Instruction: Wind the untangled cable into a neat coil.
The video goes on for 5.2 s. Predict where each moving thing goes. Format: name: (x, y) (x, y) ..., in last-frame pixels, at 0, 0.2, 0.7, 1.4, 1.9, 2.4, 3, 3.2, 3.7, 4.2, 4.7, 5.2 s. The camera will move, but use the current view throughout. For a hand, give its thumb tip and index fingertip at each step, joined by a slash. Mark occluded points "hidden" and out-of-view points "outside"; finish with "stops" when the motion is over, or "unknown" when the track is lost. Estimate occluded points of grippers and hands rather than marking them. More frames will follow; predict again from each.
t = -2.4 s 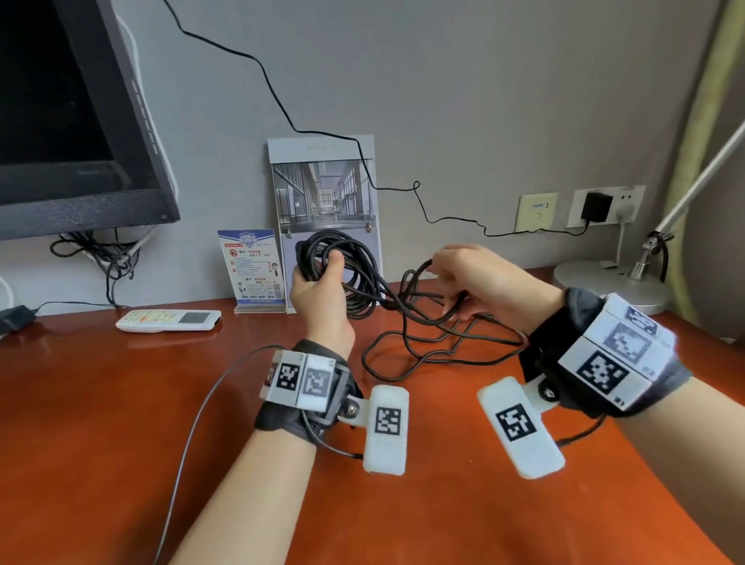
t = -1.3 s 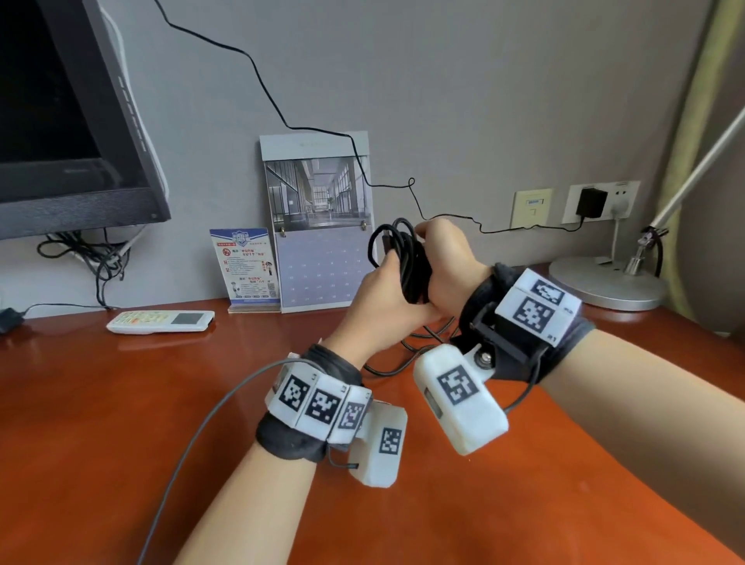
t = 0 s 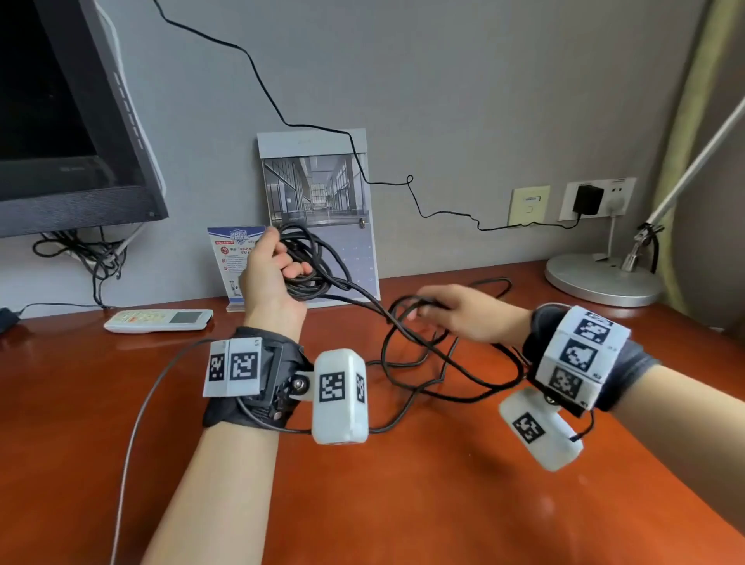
long black cable: (317, 270) (297, 269) (329, 273) (340, 275) (347, 279) (275, 266) (263, 271) (268, 267) (275, 267) (260, 275) (208, 246) (223, 194)
left hand: (276, 226)/(278, 248) (249, 236)/(253, 258) (312, 237)/(306, 251) (314, 232)/(318, 251) (320, 241)/(304, 262) (228, 244)/(230, 263) (224, 260)/(223, 274) (225, 254)/(224, 271) (234, 243)/(225, 266) (220, 251)/(211, 270) (167, 228)/(148, 257) (172, 138)/(148, 165)
right hand: (416, 310)/(413, 318) (446, 267)/(432, 256) (345, 267)/(344, 267) (380, 235)/(370, 238) (361, 281)/(354, 276) (439, 287)/(414, 272) (516, 273)/(522, 319) (505, 320)/(527, 355) (462, 317)/(430, 293) (458, 335)/(440, 330) (469, 264)/(457, 258) (535, 305)/(501, 283)

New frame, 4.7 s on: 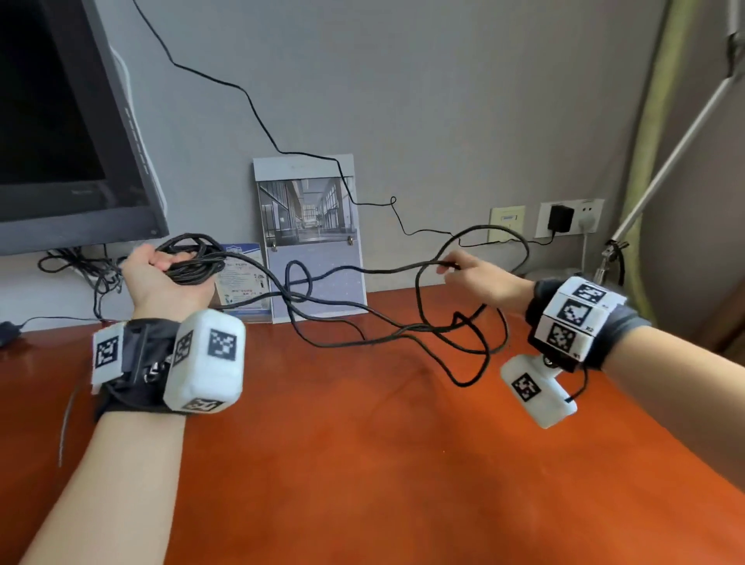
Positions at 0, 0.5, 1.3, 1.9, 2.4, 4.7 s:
long black cable: (207, 261) (222, 216) (378, 302) (282, 326) (305, 270) (156, 222)
left hand: (170, 245)/(153, 270) (178, 168)/(158, 192) (367, 333)/(363, 327) (281, 316)/(284, 303) (288, 245)/(293, 233) (102, 205)/(110, 201)
right hand: (443, 277)/(433, 272) (502, 313)/(473, 294) (505, 274)/(497, 285) (577, 359)/(554, 338) (359, 354)/(373, 355) (535, 294)/(552, 292)

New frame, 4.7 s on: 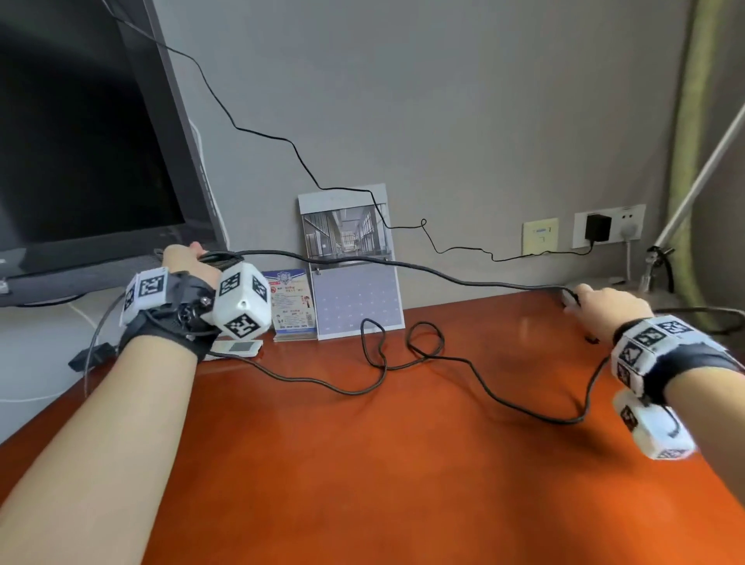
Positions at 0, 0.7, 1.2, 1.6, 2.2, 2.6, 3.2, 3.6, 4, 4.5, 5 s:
long black cable: (227, 256) (272, 213) (425, 199) (448, 209) (433, 330) (353, 316) (372, 315) (377, 283) (351, 276) (350, 302) (400, 341)
left hand: (188, 245)/(195, 242) (256, 198)/(246, 183) (405, 162)/(410, 149) (428, 173)/(414, 166) (424, 372)/(399, 372) (356, 347)/(354, 351) (372, 333)/(351, 330) (370, 245)/(358, 260) (333, 235)/(330, 246) (334, 263)/(329, 276) (402, 330)/(371, 330)
right hand: (566, 305)/(585, 302) (621, 236)/(619, 232) (399, 328)/(405, 235) (377, 339)/(386, 331) (437, 324)/(449, 330) (420, 321)/(402, 317) (452, 311)/(447, 314) (394, 331)/(387, 340) (382, 296)/(356, 340) (402, 325)/(395, 343) (416, 351)/(432, 357)

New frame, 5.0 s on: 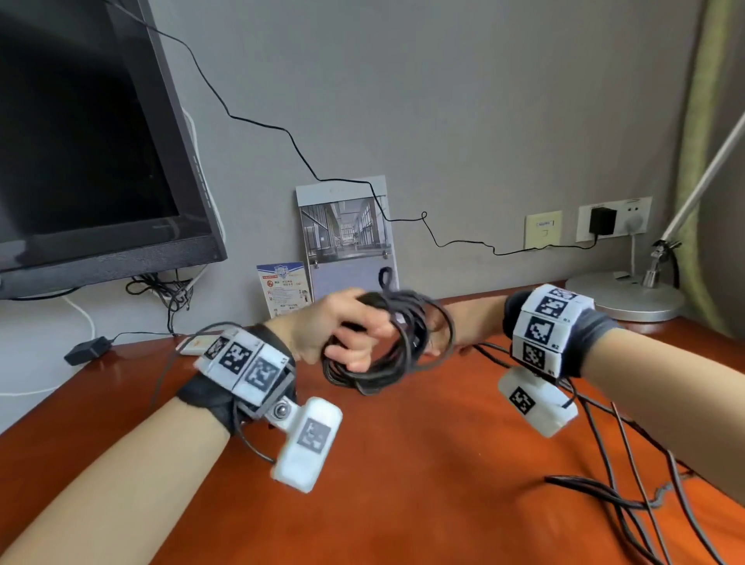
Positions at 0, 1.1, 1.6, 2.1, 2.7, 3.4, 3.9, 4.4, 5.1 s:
long black cable: (398, 338) (383, 333) (375, 327) (356, 324) (360, 302) (373, 330) (400, 276) (418, 227) (529, 238)
left hand: (401, 327)/(368, 327) (396, 298)/(389, 311) (380, 281)/(371, 290) (351, 287)/(349, 292) (396, 314)/(374, 310) (378, 279)/(377, 303) (373, 225)/(384, 245) (386, 158)/(394, 189) (538, 107)/(522, 166)
right hand: (415, 348)/(432, 354) (397, 316)/(404, 312) (393, 334)/(384, 333) (406, 355)/(404, 365) (391, 297)/(392, 302) (377, 326)/(393, 337) (401, 316)/(416, 343) (519, 339)/(500, 311) (582, 356)/(587, 369)

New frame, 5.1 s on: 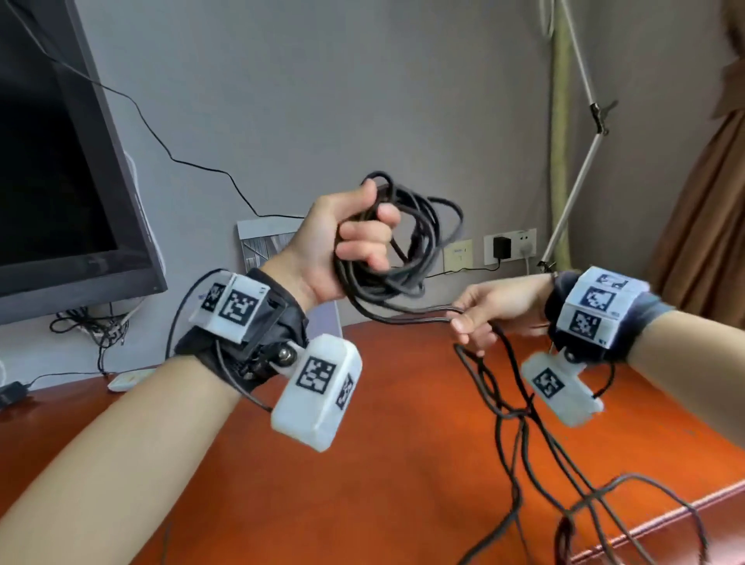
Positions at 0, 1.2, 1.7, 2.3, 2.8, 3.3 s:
long black cable: (402, 256) (364, 293) (267, 321) (246, 301) (329, 243) (210, 266)
left hand: (395, 174)/(388, 210) (372, 250)/(366, 265) (262, 292)/(264, 289) (223, 277)/(224, 276) (302, 205)/(303, 214) (167, 237)/(178, 241)
right hand: (442, 334)/(455, 347) (376, 290)/(380, 292) (549, 216)/(557, 215) (434, 273)/(433, 270) (365, 330)/(359, 321) (455, 311)/(460, 336)

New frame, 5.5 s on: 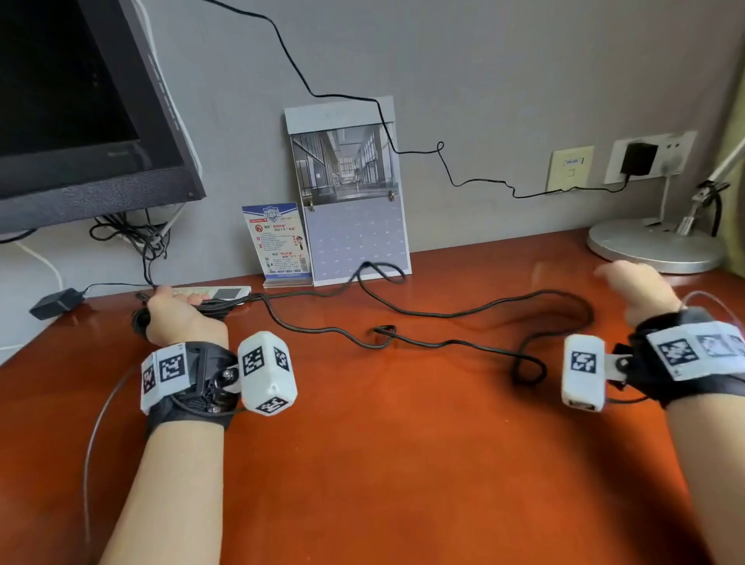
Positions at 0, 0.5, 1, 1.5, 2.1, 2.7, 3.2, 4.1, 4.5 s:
long black cable: (219, 308) (232, 294) (259, 254) (452, 308) (401, 228) (455, 239) (452, 239) (350, 257) (303, 259)
left hand: (176, 288)/(173, 297) (196, 268)/(192, 280) (216, 210)/(216, 236) (479, 315)/(441, 314) (445, 238)/(420, 262) (464, 193)/(470, 197) (431, 173)/(421, 185) (324, 210)/(321, 228) (269, 222)/(272, 222)
right hand: (587, 290)/(599, 274) (361, 318)/(375, 318) (327, 322)/(313, 317) (465, 298)/(480, 294) (487, 251)/(510, 268) (466, 279)/(467, 263) (461, 309)/(451, 266) (560, 288)/(524, 277) (523, 286)/(518, 305)

